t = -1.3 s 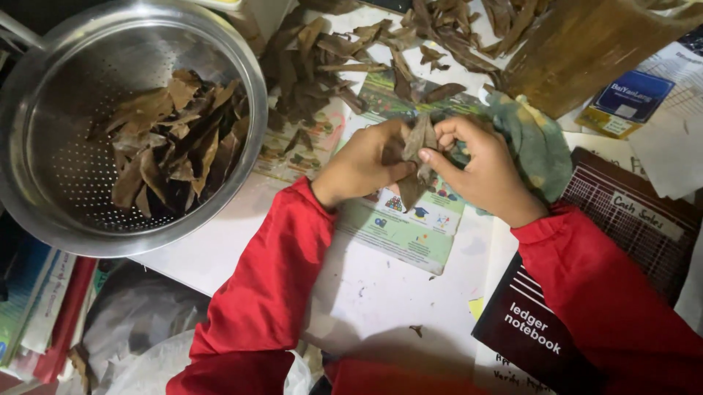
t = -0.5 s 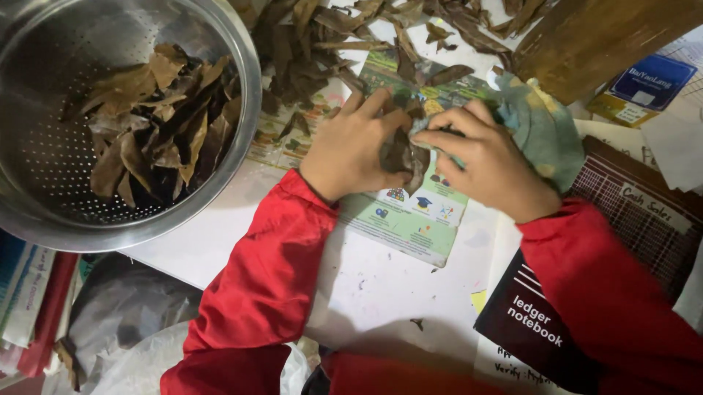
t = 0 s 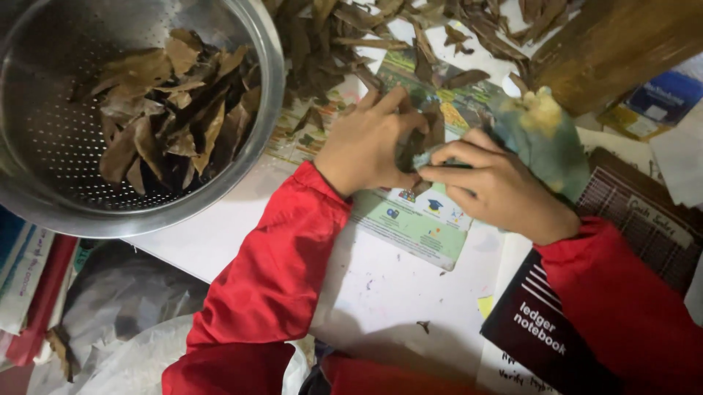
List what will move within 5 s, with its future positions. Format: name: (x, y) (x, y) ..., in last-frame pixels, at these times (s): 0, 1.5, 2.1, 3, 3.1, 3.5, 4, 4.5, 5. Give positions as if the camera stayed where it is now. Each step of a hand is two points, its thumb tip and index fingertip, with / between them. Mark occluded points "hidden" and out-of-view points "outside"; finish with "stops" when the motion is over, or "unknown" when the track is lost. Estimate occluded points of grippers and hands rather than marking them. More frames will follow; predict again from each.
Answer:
green cloth with yellow patches: (538, 140) (537, 143) (543, 147) (552, 133) (540, 143) (557, 133) (553, 132) (559, 131) (558, 138)
broad dried brown leaf: (423, 143) (423, 148) (425, 150) (422, 147) (424, 146) (423, 154) (417, 157) (419, 153) (420, 143)
left hand: (415, 182)/(421, 135) (427, 180)/(431, 134) (418, 184)/(434, 127) (406, 179)/(429, 121) (406, 182)/(430, 123) (402, 184)/(423, 147) (422, 207)/(420, 190) (434, 200)/(425, 188) (431, 171)/(426, 169)
right hand: (446, 177)/(420, 178) (451, 178)/(425, 177) (462, 167)/(435, 142) (458, 169)/(444, 178) (458, 175)/(421, 180) (474, 132)/(441, 119) (460, 141)/(420, 138) (471, 130)/(432, 112) (471, 141)/(440, 116)

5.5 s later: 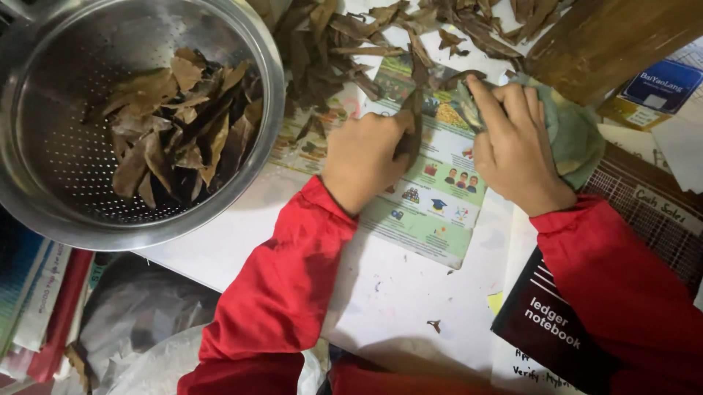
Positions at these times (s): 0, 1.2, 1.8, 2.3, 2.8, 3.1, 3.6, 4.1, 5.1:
green cloth with yellow patches: (565, 132) (532, 133) (536, 125) (549, 126) (555, 122) (538, 126) (515, 141) (529, 139) (534, 153)
broad dried brown leaf: (410, 126) (419, 134) (411, 151) (415, 146) (420, 156) (419, 161) (424, 145) (424, 145) (266, 148)
left hand: (404, 161)/(405, 137) (408, 188)/(424, 123) (412, 193)/(426, 118) (414, 195)/(424, 103) (407, 203)/(420, 132) (410, 207)/(429, 117) (406, 212)/(431, 113) (404, 210)/(428, 113) (250, 152)/(276, 128)
right hand: (491, 131)/(469, 79) (438, 182)/(410, 171) (457, 150)/(400, 142) (456, 150)/(393, 130) (466, 125)/(425, 107) (450, 146)/(420, 140) (436, 191)/(408, 188) (449, 180)/(401, 169) (446, 211)/(403, 210)

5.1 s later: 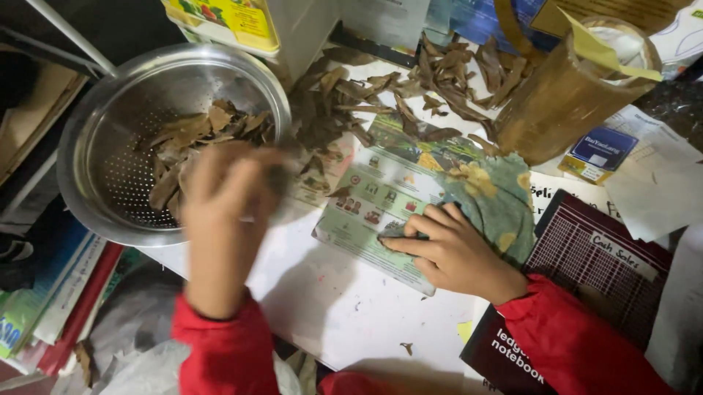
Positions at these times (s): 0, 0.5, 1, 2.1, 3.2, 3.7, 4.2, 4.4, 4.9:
green cloth with yellow patches: (494, 200) (491, 202) (489, 201) (488, 198) (491, 194) (490, 193) (489, 194) (489, 192) (476, 191)
broad dried brown leaf: (275, 181) (254, 160) stops
curled dried brown leaf: hidden hidden hidden (404, 199) (395, 209) stops
left hand: (261, 181)/(281, 165) (309, 90)/(314, 62) (418, 77)/(419, 74) (403, 193)/(404, 195) (404, 226)/(408, 191) (403, 232)/(408, 191) (405, 237)/(408, 192) (404, 241)/(410, 189) (399, 248)/(409, 197)
right hand: (423, 245)/(385, 241) (422, 251)/(386, 243) (418, 246)/(387, 233) (406, 222)/(407, 218) (430, 209)/(406, 201) (424, 237)/(419, 231) (410, 219)/(408, 206) (407, 214)/(406, 208) (401, 233)/(396, 225)

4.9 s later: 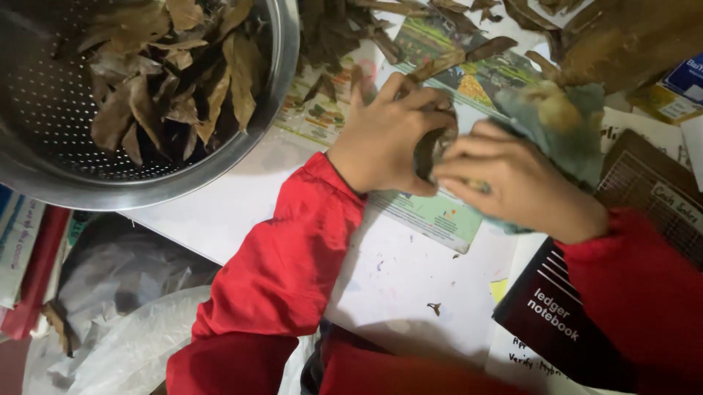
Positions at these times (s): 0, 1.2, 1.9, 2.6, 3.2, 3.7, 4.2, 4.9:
green cloth with yellow patches: (555, 129) (563, 121) (556, 123) (562, 123) (593, 124) (588, 122) (586, 118) (586, 123)
curled dried brown leaf: (435, 151) (438, 151) (434, 147) (439, 140) (422, 115) (431, 106) (422, 131) (428, 140)
left hand: (430, 197)/(449, 134) (440, 181)/(458, 82) (434, 185)/(468, 90) (432, 178)/(443, 94) (424, 138)/(440, 104) (434, 120)/(444, 110) (421, 148)/(417, 143) (413, 159)/(437, 100)
right hand: (440, 182)/(434, 171) (444, 115)/(447, 118) (440, 155)/(451, 150) (451, 157)/(455, 158) (468, 107)/(474, 81) (467, 106)/(461, 94) (445, 127)/(455, 136) (468, 112)/(469, 86)

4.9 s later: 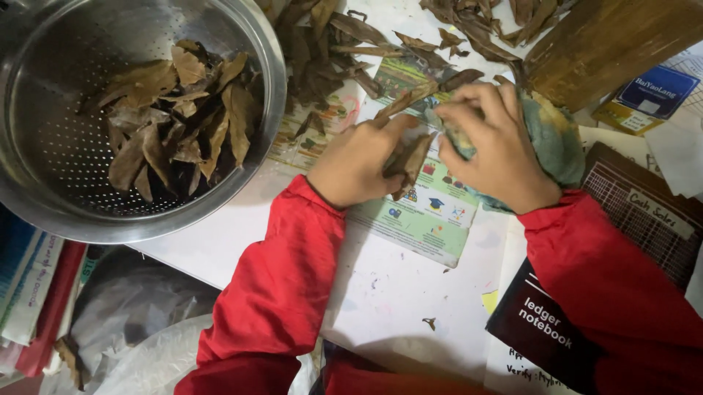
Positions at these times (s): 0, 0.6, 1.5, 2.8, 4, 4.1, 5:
green cloth with yellow patches: (547, 140) (541, 138) (543, 136) (517, 149) (526, 149) (521, 155) (514, 159)
left hand: (397, 182)/(414, 128) (401, 155)/(394, 144) (416, 165)/(424, 139) (407, 202)/(422, 141) (410, 215)/(426, 138) (405, 217)/(421, 143) (400, 215)/(422, 144)
right hand: (443, 137)/(440, 114) (424, 151)/(425, 126) (424, 152)/(439, 145) (421, 190)/(399, 178) (443, 176)/(406, 162) (432, 201)/(400, 189) (437, 204)/(409, 201)

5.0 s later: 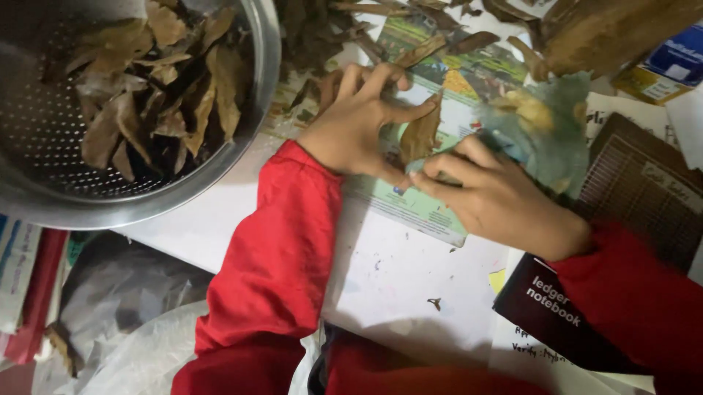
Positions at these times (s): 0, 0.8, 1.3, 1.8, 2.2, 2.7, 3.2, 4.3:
green cloth with yellow patches: (536, 129) (539, 134) (550, 132) (574, 119) (560, 107) (568, 100) (560, 103) (566, 107)
curled dried brown leaf: (421, 132) (421, 137) (418, 134) (418, 133) (414, 138) (403, 121) (404, 127) (131, 151)
left hand: (407, 192)/(433, 114) (423, 136)/(433, 125) (409, 171)/(431, 112) (409, 171)/(418, 85) (408, 170)/(418, 84) (393, 134)/(430, 56) (409, 146)/(437, 86) (364, 26)/outside
right hand: (448, 180)/(418, 177) (433, 189)/(400, 187) (452, 169)/(423, 157) (484, 115)/(435, 107) (460, 109)/(426, 100) (483, 101)/(441, 83) (451, 110)/(436, 99) (452, 116)/(429, 95)

